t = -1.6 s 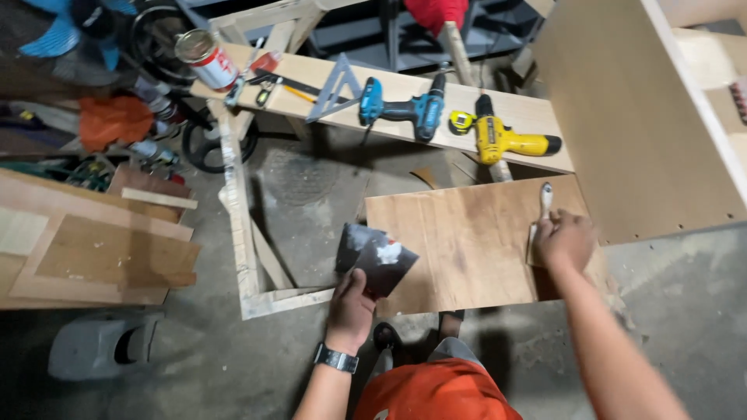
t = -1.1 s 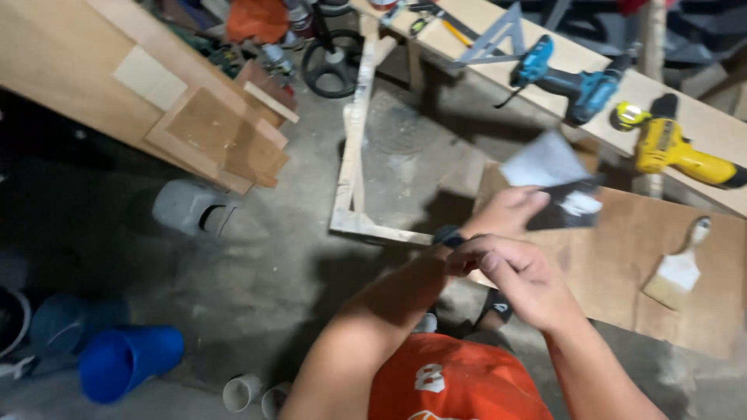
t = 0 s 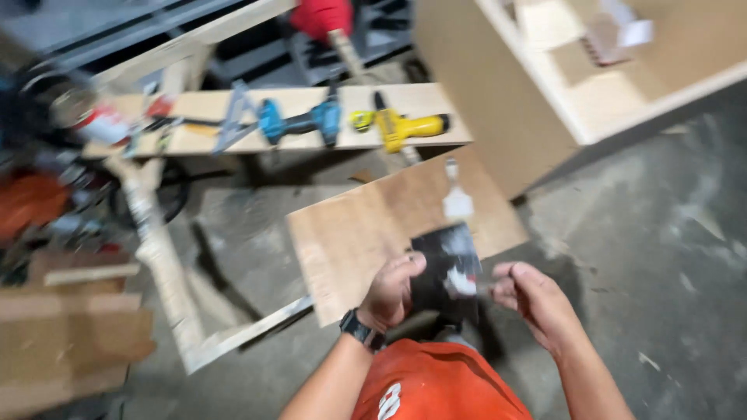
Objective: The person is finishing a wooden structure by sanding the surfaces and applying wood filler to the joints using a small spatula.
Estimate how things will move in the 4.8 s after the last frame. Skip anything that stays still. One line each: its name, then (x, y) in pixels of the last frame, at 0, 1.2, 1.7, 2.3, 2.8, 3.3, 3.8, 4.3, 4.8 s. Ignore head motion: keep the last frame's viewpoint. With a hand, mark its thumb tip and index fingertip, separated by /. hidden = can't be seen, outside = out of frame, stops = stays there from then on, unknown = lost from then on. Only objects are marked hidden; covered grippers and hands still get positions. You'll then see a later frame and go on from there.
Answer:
square metal putty scraper: (449, 289) (510, 361) (520, 328) (541, 321) (576, 347) (562, 338) (539, 316) (535, 313) (553, 317)
square metal putty scraper: (446, 246) (561, 338) (632, 362) (610, 391) (594, 391) (592, 353) (561, 356) (586, 342) (591, 348)
left hand: (423, 261)/(424, 265) (536, 330)/(534, 341) (530, 302)/(531, 309) (552, 291)/(552, 297) (592, 328)/(590, 340) (574, 312)/(570, 323) (534, 288)/(538, 296) (537, 287)/(536, 294) (553, 285)/(555, 300)
right hand: (507, 277)/(504, 294) (604, 347)/(590, 322) (645, 375)/(671, 367) (618, 390)/(630, 384) (609, 386)/(614, 381) (590, 361)/(584, 348) (554, 378)/(543, 337) (604, 368)/(583, 330) (605, 342)/(596, 338)

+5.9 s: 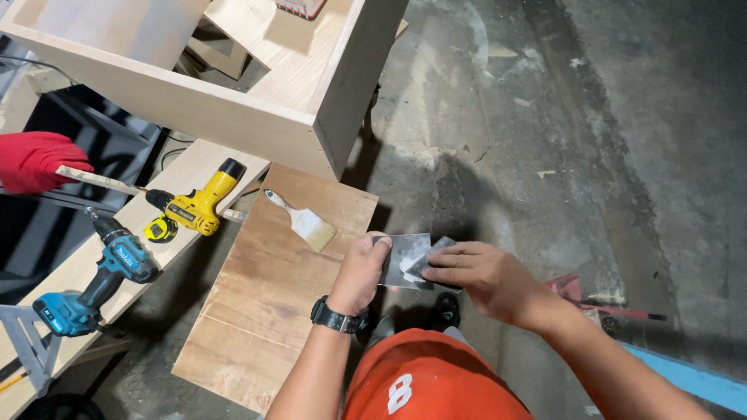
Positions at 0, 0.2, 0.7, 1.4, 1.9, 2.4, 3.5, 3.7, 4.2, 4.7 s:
square metal putty scraper: (404, 260) (409, 261) (409, 260) (403, 248) (413, 251) (415, 255) (394, 228) (393, 230) (428, 246) (427, 261)
square metal putty scraper: (434, 264) (445, 252) (452, 256) (426, 263) (441, 248) (459, 230) (442, 261) (463, 232) (462, 269) (466, 271)
left hand: (389, 238)/(395, 242) (392, 241)/(400, 245) (384, 234)/(394, 239) (387, 234)/(392, 233) (395, 233)/(402, 236) (388, 232)/(399, 236) (371, 216)/(379, 217) (381, 220)/(382, 217) (415, 235)/(415, 227) (417, 249)/(418, 238)
right hand: (460, 276)/(423, 273) (463, 259)/(441, 258) (449, 247)/(445, 248) (452, 276)/(415, 272) (475, 248)/(438, 253) (462, 226)/(449, 222) (447, 249)/(441, 247) (488, 258)/(475, 238) (473, 289)/(456, 262) (461, 290)/(461, 259)

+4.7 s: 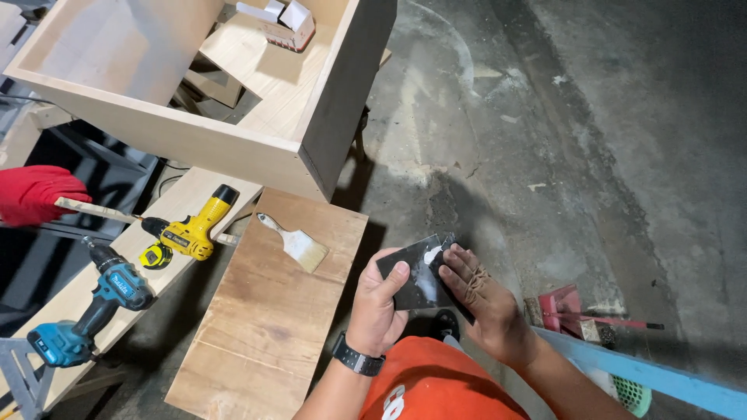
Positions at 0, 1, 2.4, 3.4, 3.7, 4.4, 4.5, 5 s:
square metal putty scraper: (414, 275) (403, 285) (381, 283) (381, 298) (388, 310) (391, 317) (384, 310) (384, 313)
square metal putty scraper: (451, 283) (497, 254) (424, 291) (420, 305) (428, 305) (433, 308) (420, 316) (423, 314)
left hand: (404, 263)/(405, 253) (392, 265)/(396, 254) (378, 269)/(383, 268) (379, 282)/(377, 281) (384, 291)/(385, 289) (390, 294)/(388, 295) (387, 291)/(388, 291) (388, 293)/(384, 295)
right hand: (448, 303)/(444, 272) (501, 253)/(499, 241) (463, 291)/(413, 298) (445, 310)/(409, 318) (440, 318)/(413, 324) stops

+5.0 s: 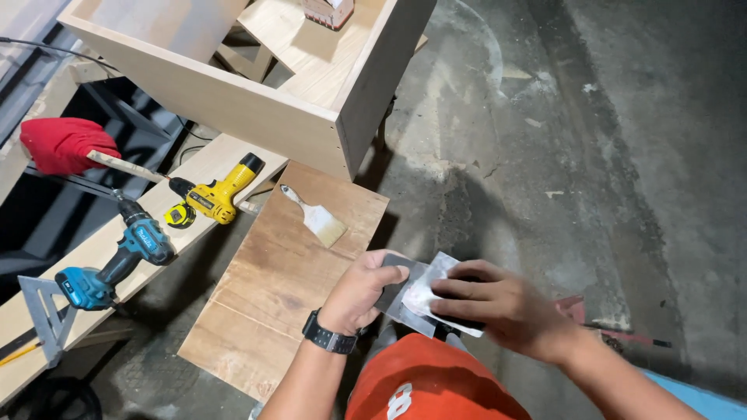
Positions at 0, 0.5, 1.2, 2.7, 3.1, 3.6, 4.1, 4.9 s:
square metal putty scraper: (404, 292) (412, 285) (412, 282) (426, 267) (434, 269) (433, 278) (430, 256) (444, 254)
square metal putty scraper: (448, 293) (463, 290) (452, 284) (473, 274) (498, 256) (459, 255) (447, 284) (482, 288)
left hand: (410, 273)/(407, 274) (411, 265)/(409, 266) (416, 255)/(395, 264) (417, 241)/(419, 252) (423, 248)/(440, 253) (413, 241)/(415, 270) (399, 226)/(409, 252) (430, 236)/(443, 238)
right hand: (468, 299)/(437, 305) (480, 290)/(444, 303) (473, 296)/(442, 297) (495, 280)/(462, 282) (507, 256)/(499, 253) (455, 264)/(456, 264) (453, 285)/(452, 286) (481, 306)/(475, 288)

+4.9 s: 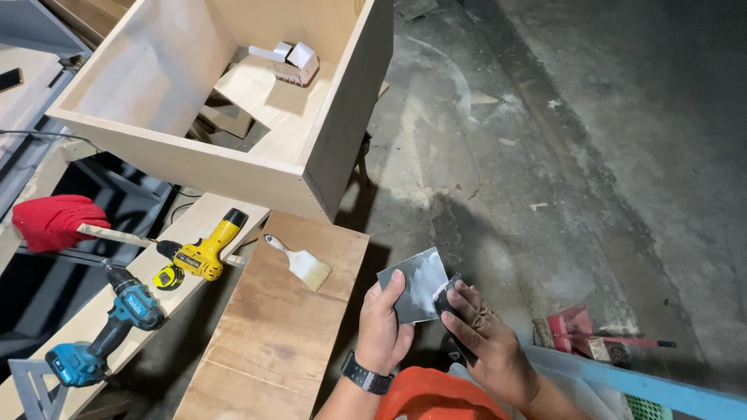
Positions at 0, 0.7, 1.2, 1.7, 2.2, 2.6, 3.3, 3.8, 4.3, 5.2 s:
square metal putty scraper: (414, 287) (430, 308) (408, 310) (426, 316) (452, 318) (467, 299) (521, 307) (518, 319) (474, 304) (449, 315)
square metal putty scraper: (454, 315) (469, 299) (512, 292) (499, 287) (500, 303) (505, 336) (592, 383) (567, 371) (550, 327) (511, 292)
left hand: (398, 271)/(413, 271) (410, 288)/(425, 287) (399, 285)/(410, 289) (425, 293)/(435, 301) (453, 289)/(447, 313) (463, 276)/(454, 297) (508, 285)/(524, 288) (506, 298)/(517, 300) (467, 285)/(470, 285) (451, 292)/(429, 310)
right hand: (457, 333)/(445, 316) (458, 321)/(460, 295) (514, 284)/(515, 271) (501, 284)/(497, 269) (499, 298)/(510, 299) (510, 328)/(521, 329) (587, 391)/(594, 365) (557, 379)/(573, 355) (549, 351)/(551, 320) (517, 296)/(507, 297)

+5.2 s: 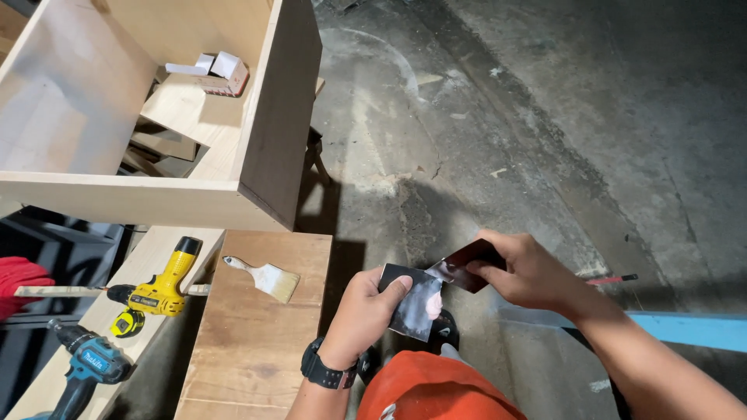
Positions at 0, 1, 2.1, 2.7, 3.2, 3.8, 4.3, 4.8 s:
square metal putty scraper: (411, 301) (387, 277) (376, 290) (379, 296) (372, 299) (371, 312) stops
square metal putty scraper: (467, 266) (425, 296) (455, 274) (430, 261) (405, 278) (409, 289) (405, 287) (394, 302)
left hand: (409, 278)/(390, 301) (372, 265)/(381, 257) (364, 270)/(377, 271) (371, 275)/(374, 292) (362, 281)/(371, 289) (360, 287)/(363, 299) (358, 293)/(361, 301) (364, 294)/(361, 304)
right hand: (472, 269)/(464, 271) (463, 322)/(427, 298) (458, 267)/(454, 252) (434, 257)/(432, 246) (414, 285)/(407, 280) (437, 302)/(392, 307) (441, 303)/(394, 312) (416, 315)/(391, 317)

